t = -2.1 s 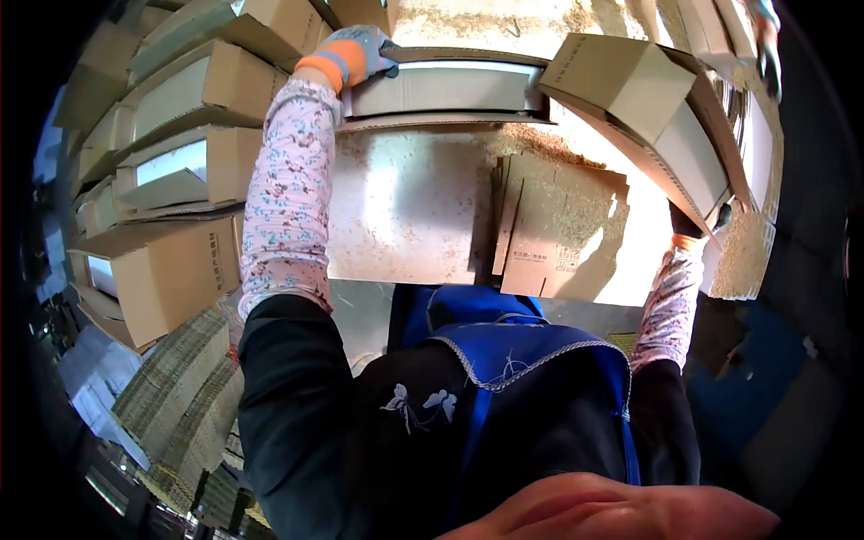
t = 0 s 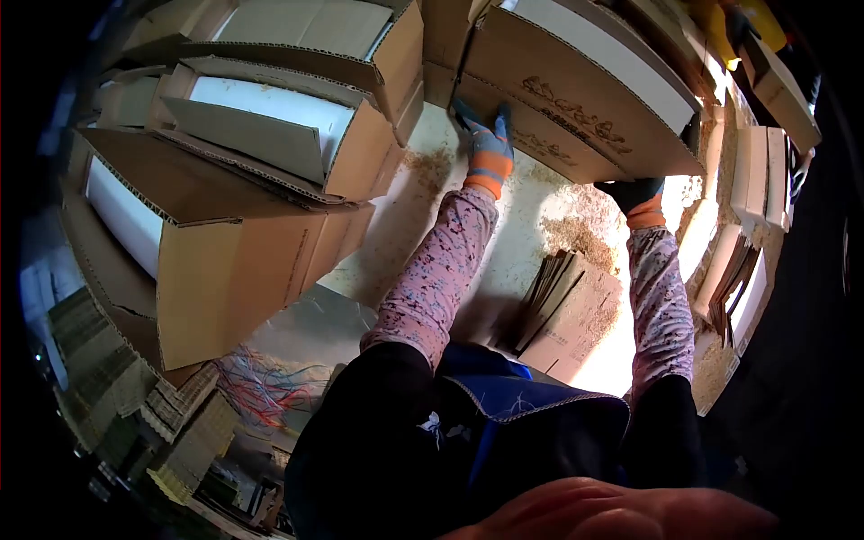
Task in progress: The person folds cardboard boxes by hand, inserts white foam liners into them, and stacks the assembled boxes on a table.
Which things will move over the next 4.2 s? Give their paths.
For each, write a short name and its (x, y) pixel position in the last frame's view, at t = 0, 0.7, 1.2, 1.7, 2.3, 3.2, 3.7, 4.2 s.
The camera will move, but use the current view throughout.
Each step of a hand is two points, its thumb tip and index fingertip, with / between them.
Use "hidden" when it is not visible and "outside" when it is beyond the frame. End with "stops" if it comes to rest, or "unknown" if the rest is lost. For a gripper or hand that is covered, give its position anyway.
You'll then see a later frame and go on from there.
printed brown cardboard box: (574, 317) (573, 310) (607, 345) (611, 333) (614, 358) (616, 355) (613, 351) (582, 310)
white foam tray with husk filling: hidden (705, 384) (705, 384) (705, 384) (705, 384) (705, 384) (692, 375) (663, 393)
left hand: (504, 115)/(457, 101) (545, 364)/(527, 320) (606, 383)/(586, 365) (605, 391)/(593, 362) (639, 400)/(660, 373) (615, 397)/(663, 371) (625, 393)/(672, 371) (609, 347)/(610, 321)
right hand: (638, 163)/(620, 141) (622, 387)/(630, 384) (690, 392)/(692, 381) (669, 395)/(702, 383) (655, 421)/(671, 397) (683, 402)/(678, 412) (677, 392)/(673, 384) (639, 418)/(645, 401)

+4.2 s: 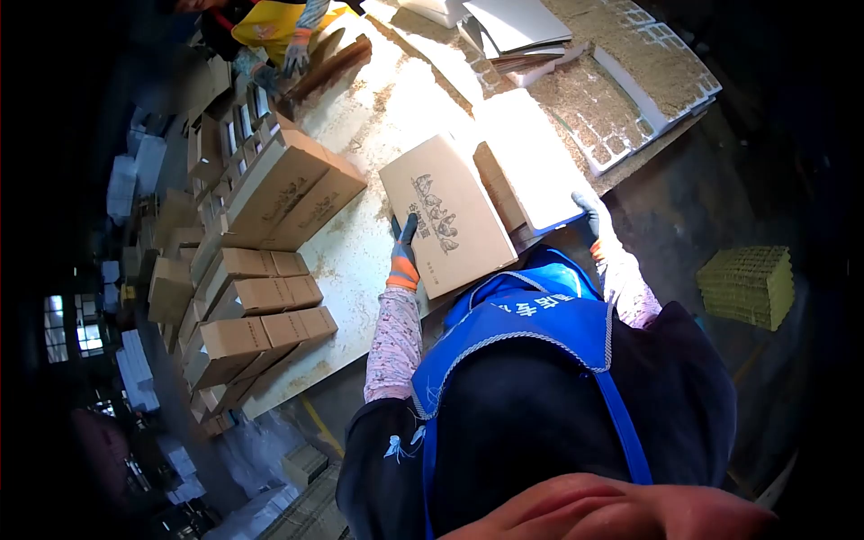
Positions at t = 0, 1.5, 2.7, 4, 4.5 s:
printed brown cardboard box: (445, 216) (450, 211) (453, 208) (455, 193) (458, 204)
white foam tray with husk filling: (529, 159) (499, 157) hidden hidden (443, 187)
grey cardboard liner sheet: (520, 23) (520, 23) (493, 101) (432, 168) hidden
left hand: (413, 219)/(412, 207) (422, 223)/(425, 222) (424, 222)/(426, 219) (479, 214)/(485, 212) (429, 223)/(423, 216)
right hand: (575, 193)/(571, 177) (469, 145)/(457, 134) (527, 106)/(532, 81) (479, 168)/(443, 156) (489, 202)/(477, 190)

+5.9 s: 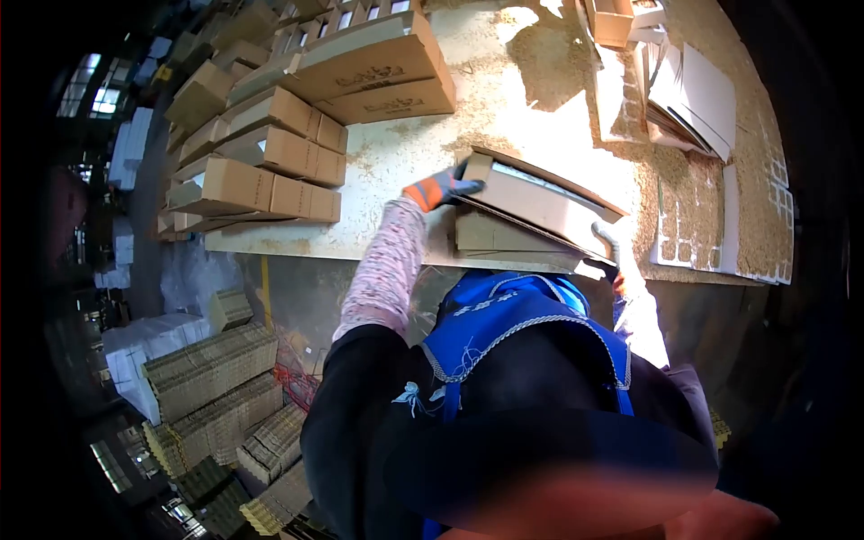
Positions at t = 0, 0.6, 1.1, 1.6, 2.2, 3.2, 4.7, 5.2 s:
printed brown cardboard box: (537, 205) (552, 199) (528, 35) (367, 23) (340, 35) (342, 24) stops
printed brown cardboard box: (499, 236) (499, 236) (499, 236) (499, 236) (499, 236) (499, 236) (558, 190) (578, 203)
white foam tray with husk filling: (540, 182) (560, 186) hidden hidden hidden hidden hidden hidden
grey cardboard liner sheet: (533, 202) (555, 204) (582, 12) outside (326, 0) hidden hidden hidden
left hand: (476, 191)/(473, 169) (477, 182)/(484, 163) (311, 75)/(278, 70) (324, 79)/(307, 70) (318, 80)/(297, 85) (352, 90)/(323, 94) (529, 216)/(505, 194) (538, 221)/(559, 174)
right hand: (597, 227)/(599, 224) (644, 259)/(646, 243) (543, 106)/(572, 74) (433, 31)/(442, 5) (408, 27)/(407, 18) outside/(448, 16) (618, 171)/(645, 138) (631, 193)/(636, 176)

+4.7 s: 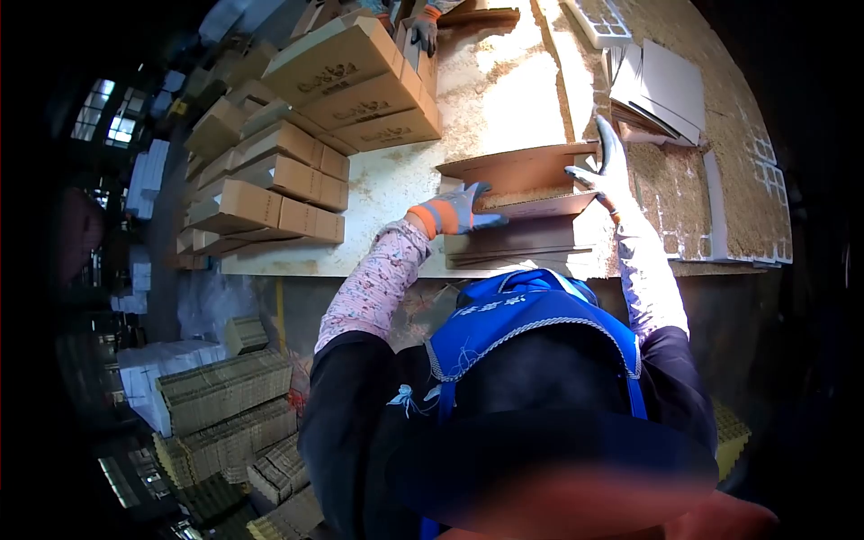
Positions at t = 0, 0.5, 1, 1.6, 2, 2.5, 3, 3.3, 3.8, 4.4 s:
printed brown cardboard box: (520, 189) (537, 201) (514, 165) (518, 202) (511, 200) stops
white foam tray with husk filling: (672, 202) (672, 202) (657, 208) (630, 209) (592, 211) (592, 201) (596, 198) (595, 200) (595, 201) (577, 210)
left hand: (496, 215)/(476, 200) (507, 220)/(522, 175) (484, 175)/(473, 147) (486, 206)/(493, 199) (481, 206)/(489, 201) (482, 201)/(490, 202) (489, 200)/(495, 199) (488, 200)/(493, 199) (485, 202)/(487, 199) (487, 207)/(478, 201)
right hand: (572, 164)/(594, 129) (592, 183)/(596, 168) (668, 241)/(673, 254) (642, 269)/(656, 256) (592, 244)/(603, 233) (594, 223)/(596, 215) (601, 211)/(601, 206) (596, 213)/(601, 207) (605, 214)/(604, 215) (572, 243)/(577, 242)

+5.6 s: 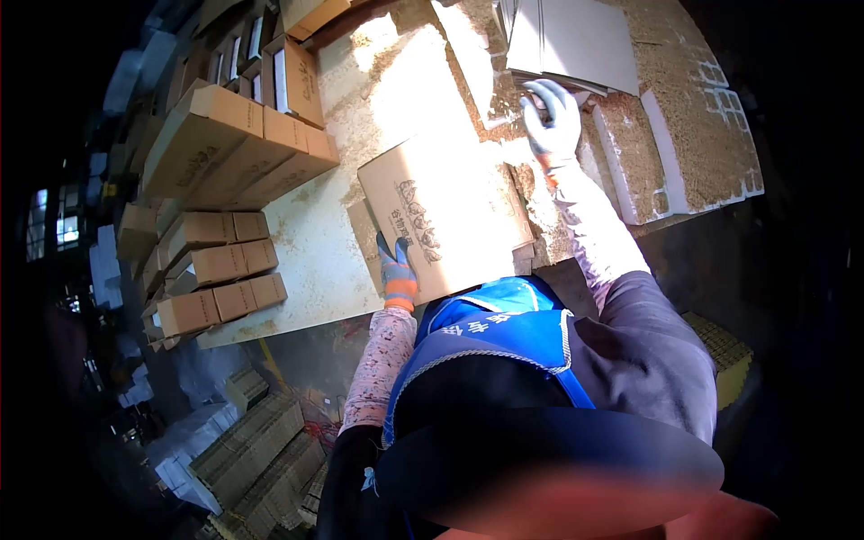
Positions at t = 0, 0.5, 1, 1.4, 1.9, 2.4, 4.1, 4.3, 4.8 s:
printed brown cardboard box: (435, 219) (424, 212) (428, 212) (430, 211) (409, 204) (420, 250) (354, 230) (297, 202) (276, 201)
white foam tray with husk filling: hidden hidden hidden hidden hidden (410, 249) (335, 221) (281, 195) (261, 193)
grey cardboard liner sheet: (587, 40) (604, 49) (554, 94) (496, 200) (424, 164) hidden (341, 241) (284, 210) (261, 206)
left hand: (399, 241)/(381, 232) (400, 240)/(380, 232) (395, 239)/(384, 229) (401, 239)/(386, 230) (407, 250)/(402, 236) (391, 294)/(382, 277) (304, 257)/(305, 239) (253, 235)/(262, 226) (354, 249)/(338, 239)
right hand: (526, 99)/(544, 79) (634, 62)/(644, 63) (609, 131)/(623, 107) (538, 223)/(542, 193) (467, 236)/(471, 197) (443, 259)/(446, 247) (370, 219)/(380, 205) (293, 194)/(316, 169) (276, 188)/(301, 168)

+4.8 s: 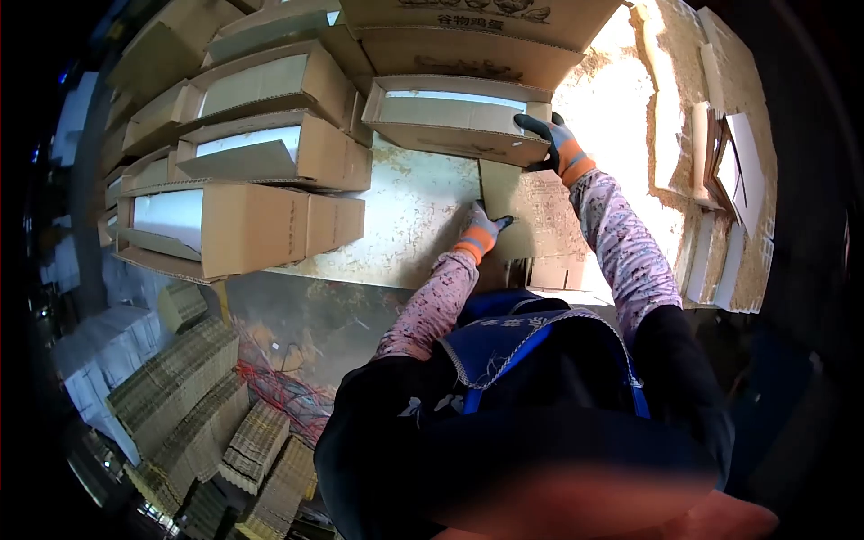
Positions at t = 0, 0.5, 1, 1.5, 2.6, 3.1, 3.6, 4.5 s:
printed brown cardboard box: (537, 213) (565, 268) (660, 299) (703, 330) (728, 337) (723, 325) (721, 325) (690, 289)
white foam tray with husk filling: (709, 256) (709, 256) (709, 256) (709, 256) (709, 256) (709, 256) (694, 263) (673, 267)
left hand: (508, 224)/(480, 200) (532, 275)/(505, 248) (584, 314)/(562, 284) (618, 283)/(586, 284) (657, 307)/(658, 297) (646, 312)/(672, 267) (645, 305)/(675, 267) (625, 246)/(621, 231)
right hand: (522, 119)/(532, 112) (549, 132)/(541, 131) (682, 313)/(685, 293) (720, 285)/(718, 264) (697, 311)/(697, 287) (703, 293)/(711, 280) (700, 285)/(698, 288) (661, 308)/(672, 278)

